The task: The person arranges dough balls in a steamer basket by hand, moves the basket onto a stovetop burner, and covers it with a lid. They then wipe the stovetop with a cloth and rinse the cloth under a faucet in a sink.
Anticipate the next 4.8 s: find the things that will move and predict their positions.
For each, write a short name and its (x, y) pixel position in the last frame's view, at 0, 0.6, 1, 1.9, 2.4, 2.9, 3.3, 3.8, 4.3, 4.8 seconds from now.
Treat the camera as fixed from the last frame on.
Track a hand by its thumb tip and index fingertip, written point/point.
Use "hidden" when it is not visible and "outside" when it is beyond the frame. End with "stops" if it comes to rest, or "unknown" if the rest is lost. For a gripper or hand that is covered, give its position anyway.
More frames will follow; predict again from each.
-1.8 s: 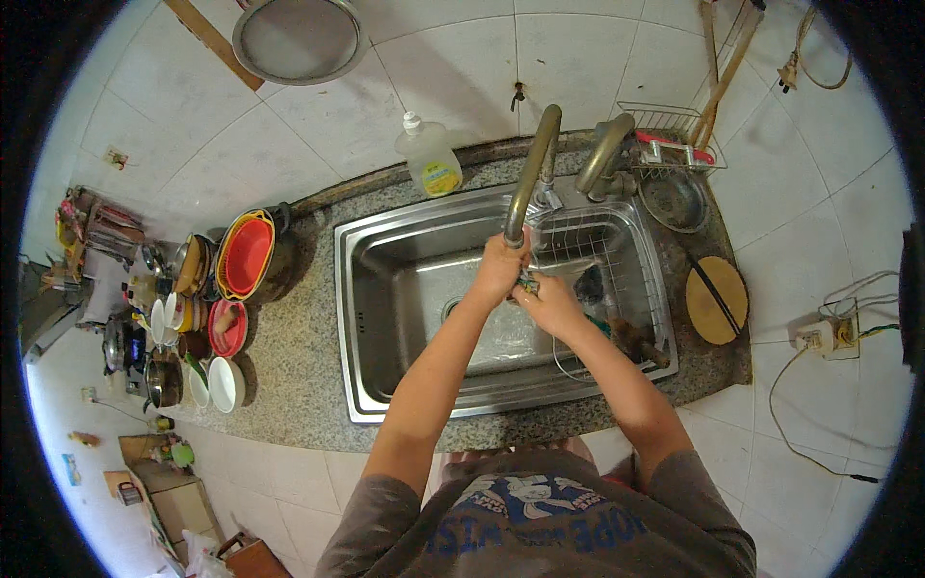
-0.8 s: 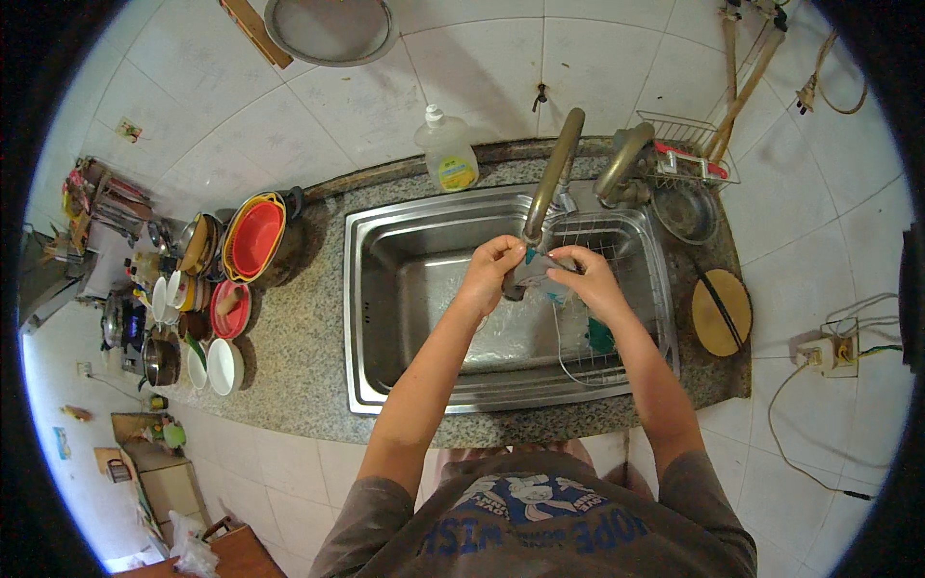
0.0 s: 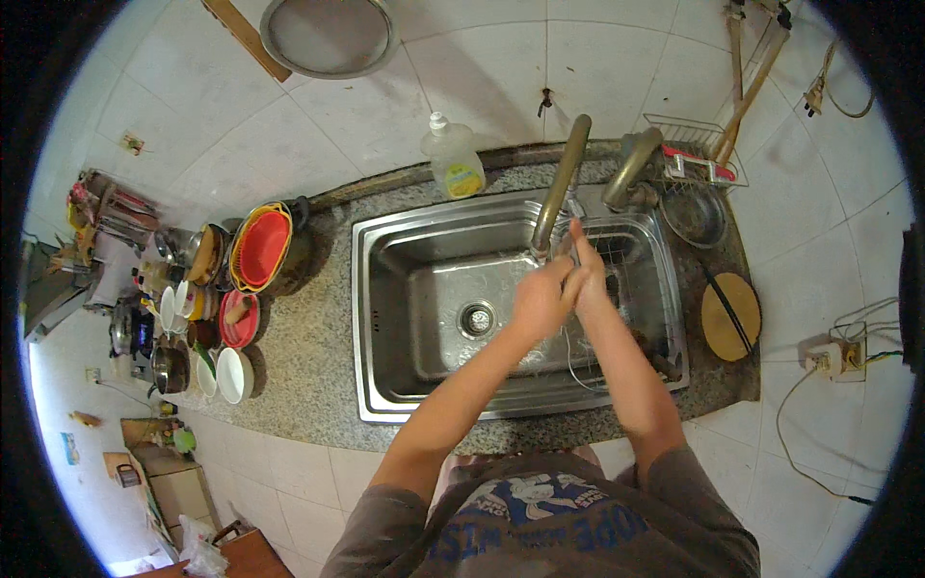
small grey-beige cloth: (568, 254) (539, 296) (526, 254) (556, 267) (529, 297) (531, 296) (533, 296) (535, 295) (537, 280) (546, 277)
left hand: (573, 264)/(560, 269) (526, 235)/(523, 242) (505, 241)/(495, 238) (504, 239)/(503, 245) (531, 246)/(525, 258) (543, 258)/(535, 267) (549, 251)/(540, 258) (527, 235)/(523, 246) (520, 278)/(525, 271) (558, 270)/(545, 272)
right hand: (572, 226)/(559, 236) (547, 248)/(540, 250) (570, 265)/(577, 254) (584, 249)/(577, 248) (541, 249)/(526, 262) (544, 249)/(537, 254) (546, 258)/(540, 264) (545, 258)/(536, 256) (544, 245)/(531, 239) (541, 264)/(529, 270)

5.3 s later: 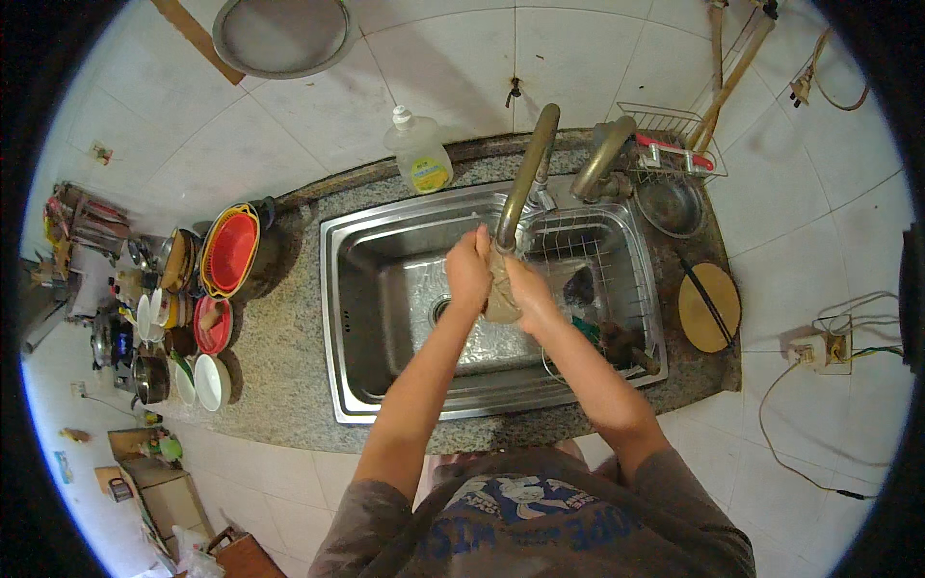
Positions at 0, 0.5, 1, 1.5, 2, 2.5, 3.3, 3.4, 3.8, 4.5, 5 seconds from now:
small grey-beige cloth: (500, 289) (504, 267) (524, 255) (527, 277) (514, 272) (509, 270) (502, 280) (502, 278) (508, 284) (509, 297) (501, 292)
left hand: (495, 235)/(492, 250) (497, 282)/(500, 262) (505, 294)/(491, 261) (519, 287)/(523, 265) (509, 279)/(507, 258) (519, 241)/(500, 260) (493, 289)/(495, 274) (508, 296)/(503, 272) (501, 255)/(502, 256) (513, 244)/(503, 257) (488, 228)/(487, 248)
right hand: (510, 246)/(495, 262) (507, 234)/(496, 236) (530, 222)/(514, 220) (532, 241)/(512, 258) (508, 300)/(498, 286) (487, 293)/(495, 286) (524, 249)/(526, 241) (513, 249)/(519, 241) (506, 262)/(509, 249) (513, 258)/(501, 265) (504, 259)/(497, 270)

